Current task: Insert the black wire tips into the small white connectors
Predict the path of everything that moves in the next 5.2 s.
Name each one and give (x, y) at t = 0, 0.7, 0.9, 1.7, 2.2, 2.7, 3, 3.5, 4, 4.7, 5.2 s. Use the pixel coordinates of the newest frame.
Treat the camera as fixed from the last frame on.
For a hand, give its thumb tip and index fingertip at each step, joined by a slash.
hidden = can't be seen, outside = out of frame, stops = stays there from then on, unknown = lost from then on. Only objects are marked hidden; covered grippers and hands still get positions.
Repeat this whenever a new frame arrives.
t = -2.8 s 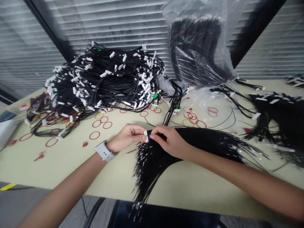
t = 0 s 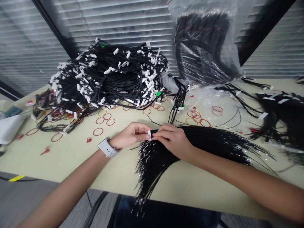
small white connector with black wires: (150, 135) (145, 128) (145, 128) (144, 127) (144, 126) (144, 125) (143, 125) (144, 126) (151, 133) (149, 132) (147, 126)
black wire with metal tip: hidden hidden hidden (157, 137) (162, 127) (162, 126) (162, 127) (161, 129) (154, 132) (154, 133) hidden
left hand: (152, 138)/(153, 136) (148, 131)/(149, 129) (147, 131)/(148, 128) (147, 129)/(148, 127) (147, 129)/(148, 125) (147, 128)/(147, 125) (147, 128)/(147, 125) (147, 129)/(148, 125) (154, 136)/(155, 134) (152, 135)/(154, 132) (148, 126)/(152, 122)
right hand: (155, 136)/(153, 139) (164, 127)/(164, 131) (163, 128)/(161, 129) (160, 135)/(162, 139) (165, 126)/(165, 130) (165, 126)/(165, 131) (164, 127)/(164, 132) (163, 129)/(163, 134) (156, 132)/(156, 135) (157, 135)/(158, 137) (166, 118)/(163, 121)

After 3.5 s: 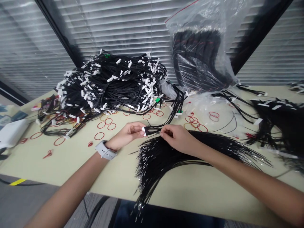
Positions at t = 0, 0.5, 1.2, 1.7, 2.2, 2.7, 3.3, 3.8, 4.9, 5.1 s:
small white connector with black wires: (144, 131) (151, 138) (148, 136) (146, 131) (144, 130) (144, 134) (145, 134) (145, 135) stops
black wire with metal tip: (160, 134) (153, 137) (154, 138) hidden hidden hidden hidden hidden hidden hidden
left hand: (147, 133)/(148, 130) (153, 141)/(154, 139) (152, 139)/(153, 137) (148, 131)/(152, 127) (146, 131)/(149, 127) (148, 133)/(148, 137) (147, 133)/(150, 131) (148, 135)/(151, 132) (148, 136)/(153, 134) (148, 137)/(153, 136)
right hand: (162, 134)/(162, 138) (156, 137)/(156, 140) (157, 139)/(157, 141) (165, 123)/(162, 126) (167, 144)/(164, 143) (160, 150)/(156, 148) (159, 137)/(155, 140) (162, 134)/(161, 137) (163, 136)/(162, 141) (163, 136)/(163, 141)

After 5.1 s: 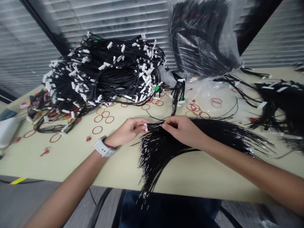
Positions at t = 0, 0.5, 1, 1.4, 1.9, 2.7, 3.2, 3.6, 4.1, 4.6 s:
black wire with metal tip: (161, 126) (156, 129) (155, 130) (160, 127) (154, 127) stops
right hand: (163, 126)/(164, 131) (159, 129)/(158, 132) (158, 130)/(155, 130) (165, 126)/(161, 128) (159, 127)/(154, 124) (158, 128)/(154, 127) (158, 127)/(156, 125) (159, 128)/(155, 126) (159, 128)/(157, 125) (158, 129)/(158, 122)

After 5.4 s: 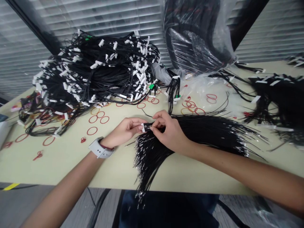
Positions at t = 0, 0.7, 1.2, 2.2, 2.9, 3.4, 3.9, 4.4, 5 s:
right hand: (154, 128)/(154, 120) (153, 128)/(153, 120) (154, 128)/(153, 121) (153, 126)/(152, 129) (155, 125)/(155, 129) (155, 126)/(155, 128) (154, 126)/(152, 131) (152, 127)/(151, 127) (156, 125)/(150, 127)

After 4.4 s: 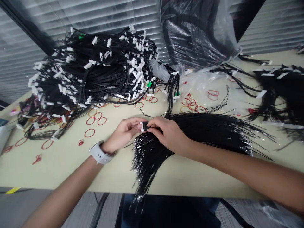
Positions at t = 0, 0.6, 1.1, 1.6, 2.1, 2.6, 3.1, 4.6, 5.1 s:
right hand: (149, 128)/(148, 128) (154, 126)/(147, 128) (155, 127)/(151, 121) (154, 127)/(151, 122) (154, 128)/(150, 121) (154, 128)/(150, 122) (154, 128)/(152, 122) (155, 146)/(156, 148) (159, 129)/(156, 131)

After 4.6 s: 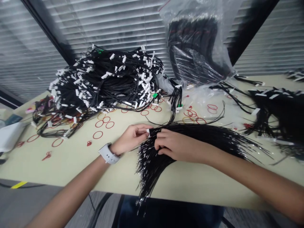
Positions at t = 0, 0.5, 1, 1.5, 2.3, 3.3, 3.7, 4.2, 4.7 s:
right hand: (160, 150)/(161, 152) (164, 135)/(161, 137) (167, 131)/(166, 133) (167, 134)/(167, 137) (163, 135)/(163, 138) (165, 137)/(164, 140) (164, 136)/(163, 139) (161, 136)/(160, 141) (171, 126)/(168, 128)

